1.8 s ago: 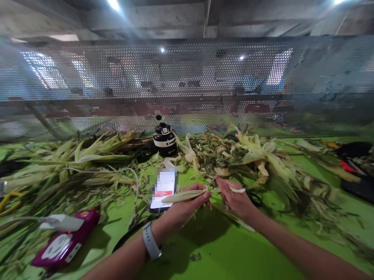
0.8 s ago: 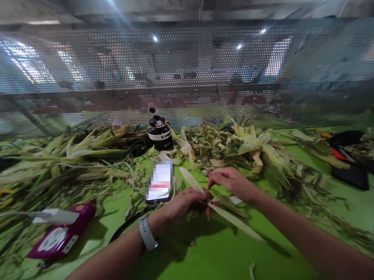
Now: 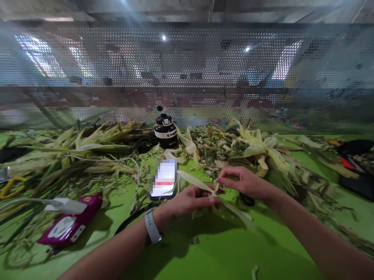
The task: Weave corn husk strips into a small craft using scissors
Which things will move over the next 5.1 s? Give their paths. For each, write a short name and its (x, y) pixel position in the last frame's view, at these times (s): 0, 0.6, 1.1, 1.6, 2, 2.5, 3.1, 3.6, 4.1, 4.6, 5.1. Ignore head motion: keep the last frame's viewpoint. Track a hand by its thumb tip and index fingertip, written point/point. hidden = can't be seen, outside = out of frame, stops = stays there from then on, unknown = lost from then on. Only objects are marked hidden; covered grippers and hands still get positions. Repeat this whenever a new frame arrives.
pale woven corn husk strips: (214, 194) (208, 177) (210, 177) (208, 181) (209, 183) (209, 183) (211, 188) (212, 186) (213, 188) (212, 191) (198, 171)
left hand: (218, 200)/(220, 197) (212, 182)/(211, 192) (210, 184)/(210, 193) (202, 176)/(204, 182) (208, 180)/(207, 189) (211, 181)/(210, 185) (213, 184)/(214, 187) (212, 185)/(213, 192) (213, 188)/(214, 198) (216, 190)/(209, 196) (203, 172)/(205, 172)
right hand: (217, 181)/(219, 187) (219, 180)/(219, 186) (219, 179)/(212, 180) (217, 185)/(209, 183) (216, 183)/(211, 184) (217, 181)/(212, 186) (217, 188)/(209, 185) (209, 180)/(209, 183) (209, 178)/(207, 183) (217, 169)/(224, 190) (205, 186)/(207, 193)

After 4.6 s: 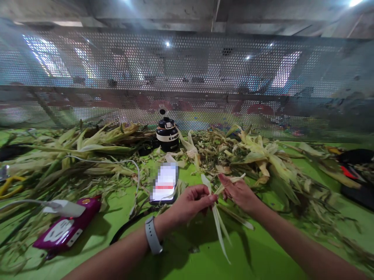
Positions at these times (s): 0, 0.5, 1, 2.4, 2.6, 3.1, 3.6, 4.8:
pale woven corn husk strips: (213, 198) (200, 176) (202, 180) (199, 183) (199, 182) (206, 184) (208, 185) (209, 192)
left hand: (218, 196)/(210, 202) (205, 177)/(207, 177) (207, 179)/(206, 183) (204, 177)/(202, 175) (203, 179)/(202, 179) (202, 189)/(209, 186) (210, 188)/(214, 186) (215, 197)/(209, 192)
right hand: (219, 175)/(225, 197) (207, 191)/(208, 199) (206, 194)/(215, 200) (203, 193)/(203, 203) (208, 191)/(209, 196) (209, 187)/(213, 190) (211, 185)/(214, 188) (221, 204)/(212, 200)

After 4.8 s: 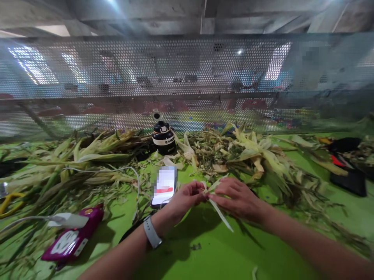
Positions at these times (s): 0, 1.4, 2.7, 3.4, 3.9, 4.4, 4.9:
pale woven corn husk strips: (207, 192) (211, 196) (209, 201) (208, 193) (211, 194) (208, 189) (204, 185)
left hand: (212, 196)/(207, 191) (210, 201)/(210, 194) (209, 205)/(210, 197) (211, 195)/(210, 191) (212, 197)/(211, 193) (208, 191)/(207, 186) (205, 184)/(203, 183)
right hand: (219, 202)/(210, 199) (212, 194)/(213, 193) (212, 200)/(214, 203) (213, 199)/(214, 202) (213, 189)/(217, 198) (213, 193)/(217, 194) (215, 188)/(216, 185)

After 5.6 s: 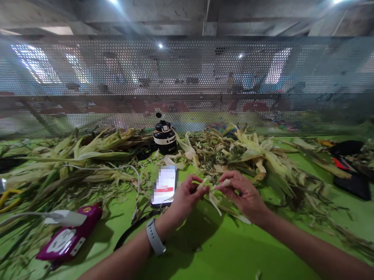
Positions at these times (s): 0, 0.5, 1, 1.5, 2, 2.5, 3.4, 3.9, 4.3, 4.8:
pale woven corn husk strips: (210, 187) (212, 190) (213, 193) (214, 196) (215, 198) (230, 220) (213, 191) (217, 196) (204, 182) (208, 185)
left hand: (211, 187)/(203, 184) (213, 191)/(206, 188) (211, 197)/(207, 191) (211, 201)/(212, 198) (215, 206)/(216, 199) (229, 225)/(228, 232) (215, 191)/(212, 199) (223, 200)/(218, 208) (210, 185)/(210, 185) (213, 185)/(213, 187)
right hand: (220, 190)/(217, 193) (212, 193)/(214, 197) (213, 193)/(218, 191) (216, 192)/(217, 188) (215, 192)/(218, 193) (222, 177)/(225, 183) (227, 186)/(222, 178) (221, 178)/(218, 179) (230, 174)/(229, 176) (207, 211)/(210, 215)

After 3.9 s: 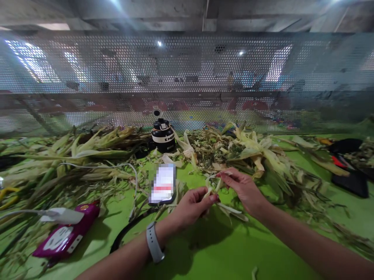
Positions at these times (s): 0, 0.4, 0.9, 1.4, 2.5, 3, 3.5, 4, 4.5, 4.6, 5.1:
pale woven corn husk strips: (214, 194) (202, 179) (205, 182) (199, 179) (201, 181) (203, 179) (213, 218) (219, 215) (212, 202) (211, 201) (215, 207)
left hand: (220, 198)/(215, 206) (207, 183)/(207, 183) (210, 183)/(210, 185) (205, 180)/(206, 178) (207, 183)/(205, 190) (204, 179)/(207, 183) (225, 222)/(217, 229) (231, 221)/(220, 237) (216, 194)/(216, 212) (215, 194)/(213, 211) (216, 199)/(216, 214)
right hand: (219, 176)/(216, 177) (228, 172)/(227, 174) (204, 208)/(208, 212) (206, 202)/(208, 205) (213, 187)/(216, 194) (219, 184)/(221, 188) (204, 212)/(198, 198) (210, 192)/(211, 197) (213, 187)/(221, 202) (213, 189)/(222, 203) (218, 177)/(232, 188)

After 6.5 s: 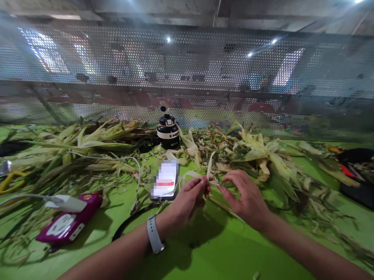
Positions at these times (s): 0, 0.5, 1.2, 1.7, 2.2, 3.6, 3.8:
pale woven corn husk strips: (208, 181) (218, 193) (221, 199) (220, 201) (218, 198) (213, 195) (213, 189)
left hand: (210, 179)/(210, 183) (221, 195)/(219, 204) (217, 199)/(219, 205) (217, 198)/(216, 205) (224, 201)/(219, 204) (212, 200)/(212, 203) (216, 196)/(219, 195)
right hand: (222, 187)/(223, 188) (220, 182)/(220, 192) (222, 184)/(219, 196) (223, 183)/(221, 199) (227, 176)/(219, 189) (217, 196)/(207, 191) (219, 191)/(210, 181)

